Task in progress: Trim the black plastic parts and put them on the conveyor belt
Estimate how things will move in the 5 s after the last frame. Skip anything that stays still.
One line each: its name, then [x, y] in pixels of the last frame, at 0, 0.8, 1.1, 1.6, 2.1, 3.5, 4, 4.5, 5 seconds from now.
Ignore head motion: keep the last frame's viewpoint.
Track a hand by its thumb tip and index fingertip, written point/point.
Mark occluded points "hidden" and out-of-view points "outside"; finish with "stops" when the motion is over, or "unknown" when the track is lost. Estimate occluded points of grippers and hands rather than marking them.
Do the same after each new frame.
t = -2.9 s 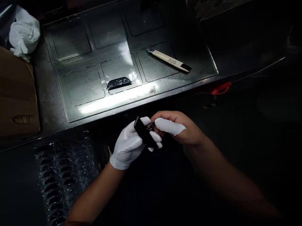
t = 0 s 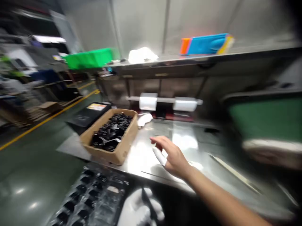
black plastic part: [149, 204] [197, 203] [193, 210] [192, 210] [195, 207] [203, 212] [203, 213] [203, 221] [187, 197]
beige utility knife: [234, 173] [224, 176] [203, 207] [196, 212] [197, 213] [209, 201] [201, 201] [200, 202] [198, 204]
left hand: [154, 206]/[153, 195] [197, 203]/[199, 192] [189, 205]/[198, 199] [189, 205]/[197, 201] [193, 204]/[198, 198] [206, 212]/[206, 206] [206, 213]/[206, 208] [206, 218]/[208, 215] [186, 196]/[187, 188]
right hand: [157, 148]/[149, 137] [228, 188]/[214, 172] [211, 220]/[197, 210] outside/[192, 212] outside/[196, 216] [230, 210]/[209, 193] [219, 211]/[213, 212] [216, 207]/[209, 204] [217, 209]/[208, 205]

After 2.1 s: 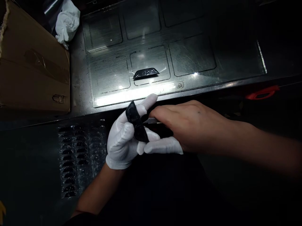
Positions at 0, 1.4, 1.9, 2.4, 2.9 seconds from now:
black plastic part: [136, 122] [153, 119] [154, 120] [156, 125] [135, 113]
beige utility knife: [152, 120] [164, 103] [159, 107] [160, 108] [156, 111]
left hand: [131, 120]/[145, 108] [154, 118]/[159, 111] [155, 119]/[161, 112] [158, 121]/[163, 117] [133, 112]/[136, 103]
right hand: [145, 148]/[152, 123] [186, 102]/[163, 95] [174, 108]/[169, 112] [174, 105]/[166, 106] [171, 108]/[163, 108]

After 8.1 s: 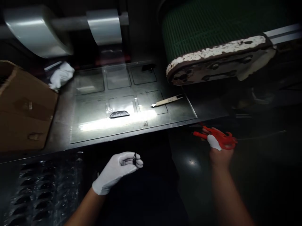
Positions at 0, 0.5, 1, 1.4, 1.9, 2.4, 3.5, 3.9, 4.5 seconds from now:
black plastic part: [135, 159] [113, 147] [112, 128] [115, 106] stops
black plastic part: [119, 114] [119, 114] [119, 114] [119, 114] [119, 114] [119, 114] [119, 114] [117, 117] [95, 172]
beige utility knife: [167, 100] [167, 100] [167, 100] [165, 101] [163, 102] [160, 103] [162, 102] [160, 102] [147, 112]
red air blow gun: [218, 137] [201, 127] stops
left hand: [139, 166]/[139, 158] [112, 153]/[112, 141] [109, 139]/[104, 123] [111, 125]/[113, 115] [110, 126]/[111, 116] [100, 123]/[102, 116] [108, 114]/[109, 109] [108, 117]/[115, 116] [87, 171]/[89, 165]
right hand: [203, 132]/[203, 129] [135, 155]/[132, 150] [117, 132]/[116, 133] [129, 103]/[125, 105] [135, 103]/[131, 104] [168, 105]/[163, 103] [180, 105]/[163, 100] [173, 109]/[161, 98] [89, 178]/[100, 179]

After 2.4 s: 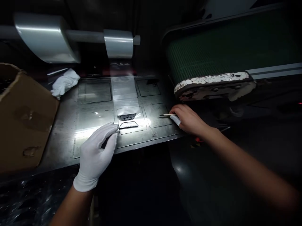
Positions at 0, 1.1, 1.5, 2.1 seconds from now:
black plastic part: [128, 125] [128, 125] [129, 128] [105, 191]
beige utility knife: [169, 116] [172, 115] [171, 115] [169, 127]
left hand: [117, 135]/[120, 128] [121, 125]/[122, 119] [121, 128]/[127, 127] [98, 189]/[103, 182]
right hand: [175, 118]/[170, 115] [186, 118]/[170, 112] [179, 121]/[169, 110] [103, 199]/[112, 198]

